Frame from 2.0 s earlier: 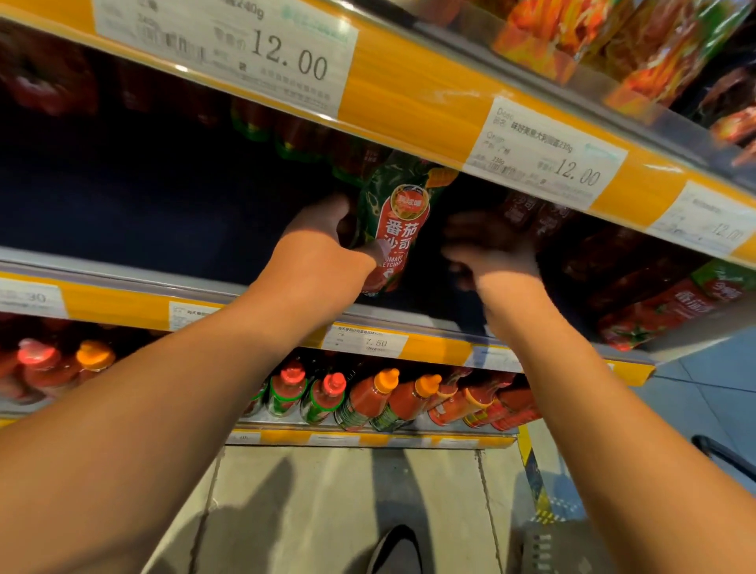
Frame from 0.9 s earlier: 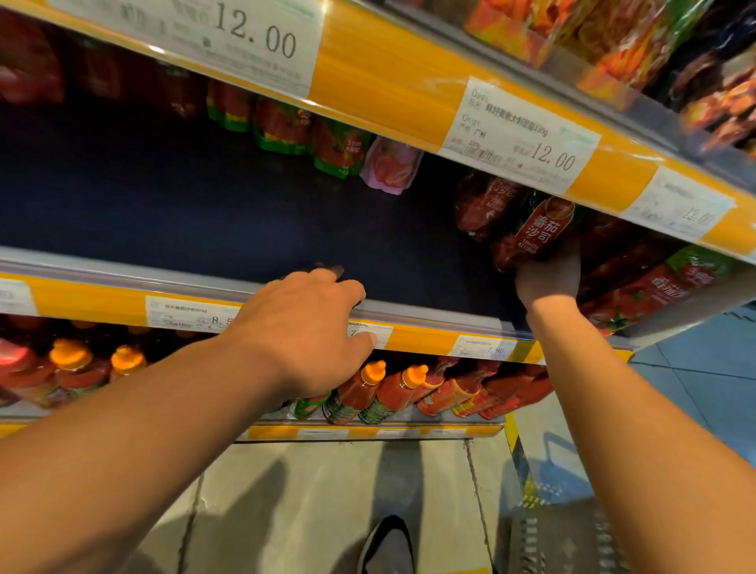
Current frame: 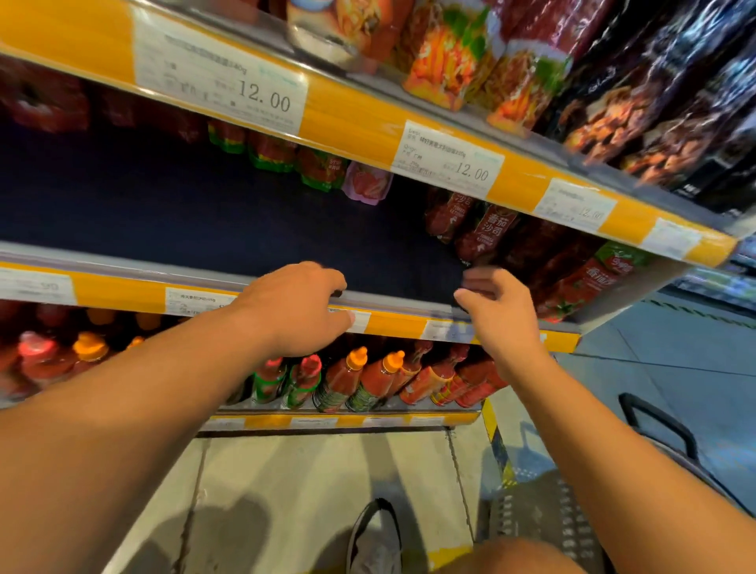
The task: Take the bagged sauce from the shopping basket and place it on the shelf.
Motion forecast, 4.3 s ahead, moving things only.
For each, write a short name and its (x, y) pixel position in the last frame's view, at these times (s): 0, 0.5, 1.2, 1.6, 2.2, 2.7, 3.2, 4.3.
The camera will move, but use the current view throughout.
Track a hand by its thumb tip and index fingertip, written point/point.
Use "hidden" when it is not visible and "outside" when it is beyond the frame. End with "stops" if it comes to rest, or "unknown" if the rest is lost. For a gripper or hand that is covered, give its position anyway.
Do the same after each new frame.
left hand: (357, 310)/(348, 281) (198, 390)/(220, 341) unknown
right hand: (459, 291)/(463, 283) (297, 406)/(303, 345) unknown

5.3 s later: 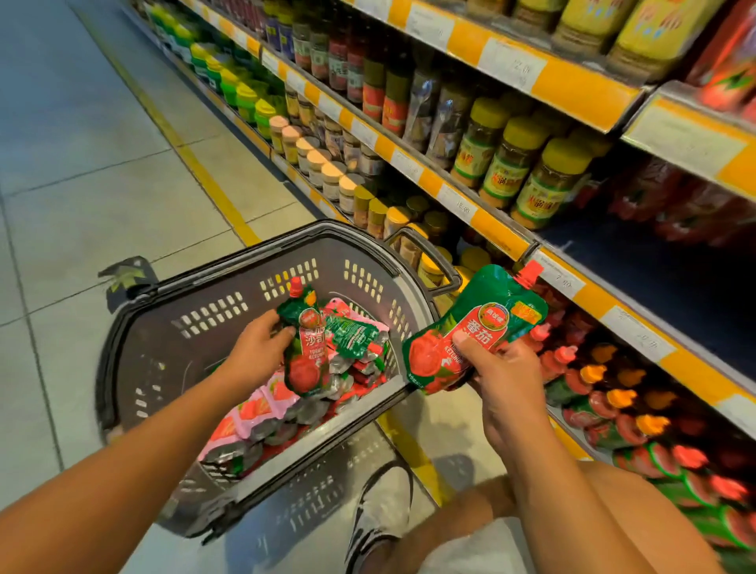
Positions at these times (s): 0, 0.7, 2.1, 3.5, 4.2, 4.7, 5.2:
green tomato ketchup pouch: (476, 330) outside outside outside outside outside outside
green tomato ketchup pouch: (307, 341) (512, 420) outside outside outside outside outside
left hand: (291, 330)/(298, 327) (534, 419)/(519, 373) outside outside outside outside outside
right hand: (455, 336)/(464, 325) (728, 433)/(725, 425) outside outside outside outside outside

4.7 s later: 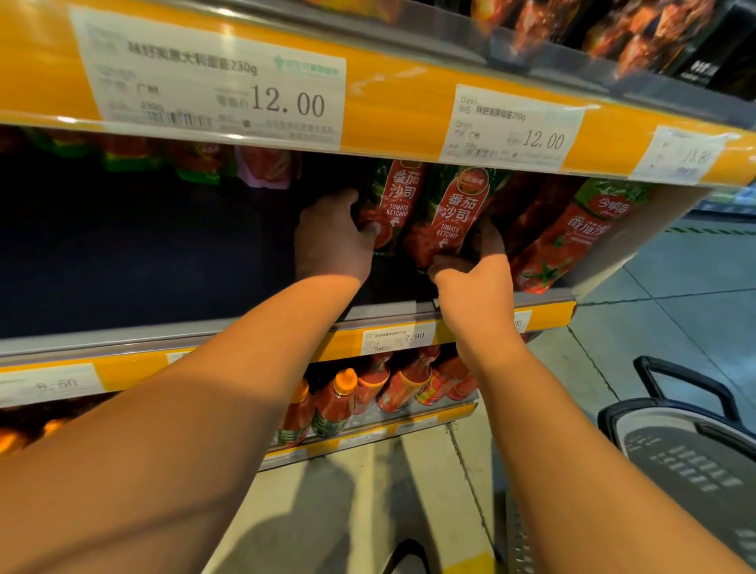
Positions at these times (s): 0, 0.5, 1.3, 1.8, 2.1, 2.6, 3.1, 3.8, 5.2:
green tomato ketchup pouch: (452, 215) (456, 217) (463, 227) stops
left hand: (379, 223)/(360, 199) (376, 239)/(367, 206) (74, 386)/(106, 306) unknown
right hand: (441, 272)/(474, 218) (436, 269)/(472, 224) (223, 357)/(237, 266) unknown

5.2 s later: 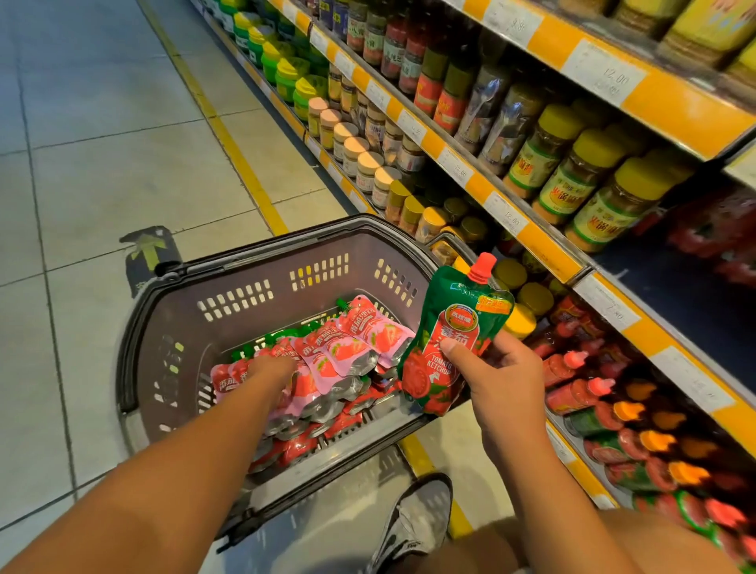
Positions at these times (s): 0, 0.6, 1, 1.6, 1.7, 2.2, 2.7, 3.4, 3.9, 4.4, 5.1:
green tomato ketchup pouch: (455, 340) (461, 343) (497, 356) (704, 460) outside outside outside outside outside outside outside
pink tomato sauce pouch: (295, 376) (297, 372) (284, 375) (459, 360) (543, 398) outside outside outside outside outside outside
left hand: (291, 369)/(284, 371) (308, 381)/(290, 369) (279, 373)/(269, 366) (450, 369)/(446, 336) (544, 403)/(532, 366) outside outside outside outside outside outside
right hand: (449, 341)/(456, 326) (457, 345)/(465, 333) (494, 355)/(502, 341) (735, 463)/(726, 437) outside outside outside outside outside outside outside

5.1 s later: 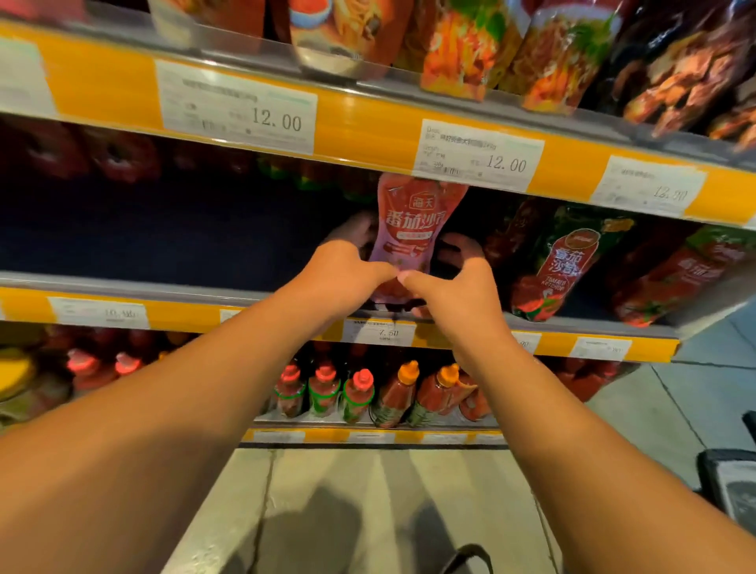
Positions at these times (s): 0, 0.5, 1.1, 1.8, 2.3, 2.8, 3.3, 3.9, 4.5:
pink tomato sauce pouch: (409, 234) (428, 219) (432, 195) (430, 198) (433, 207) (433, 207) hidden hidden hidden
left hand: (398, 269)/(390, 225) (364, 357)/(353, 307) (352, 350)/(360, 307) (368, 363)/(363, 306) (359, 363)/(354, 306) (115, 448)/(151, 384) unknown
right hand: (400, 273)/(428, 244) (403, 232)/(430, 227) (423, 210)/(424, 209) (419, 208)/(432, 206) (391, 352)/(391, 300) (271, 442)/(280, 358) unknown

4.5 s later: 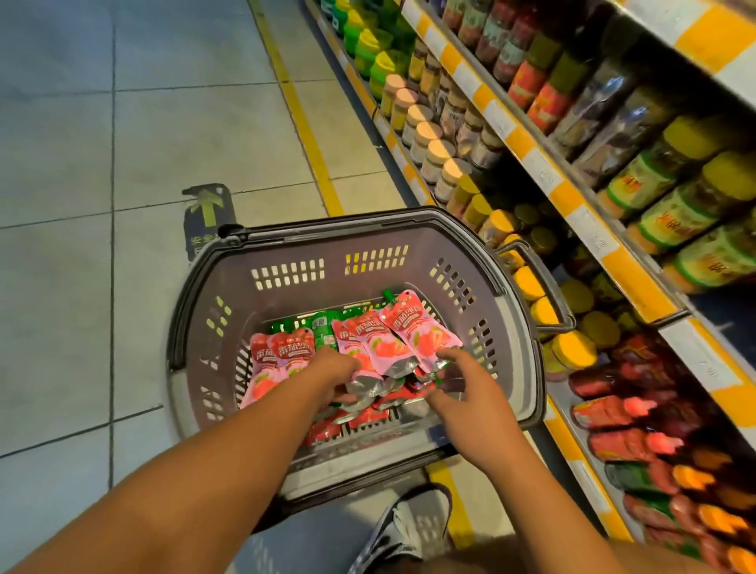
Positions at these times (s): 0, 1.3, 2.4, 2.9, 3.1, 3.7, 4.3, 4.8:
pink tomato sauce pouch: (356, 354) (488, 366) (524, 393) outside outside outside outside outside
pink tomato sauce pouch: (385, 343) (378, 346) (387, 334) (620, 404) (741, 458) outside outside outside
left hand: (362, 371)/(355, 372) (374, 357)/(368, 361) (394, 376)/(382, 344) outside/(634, 428) outside outside outside outside
right hand: (430, 389)/(434, 351) (492, 371)/(479, 367) (537, 405)/(522, 396) outside outside outside outside outside

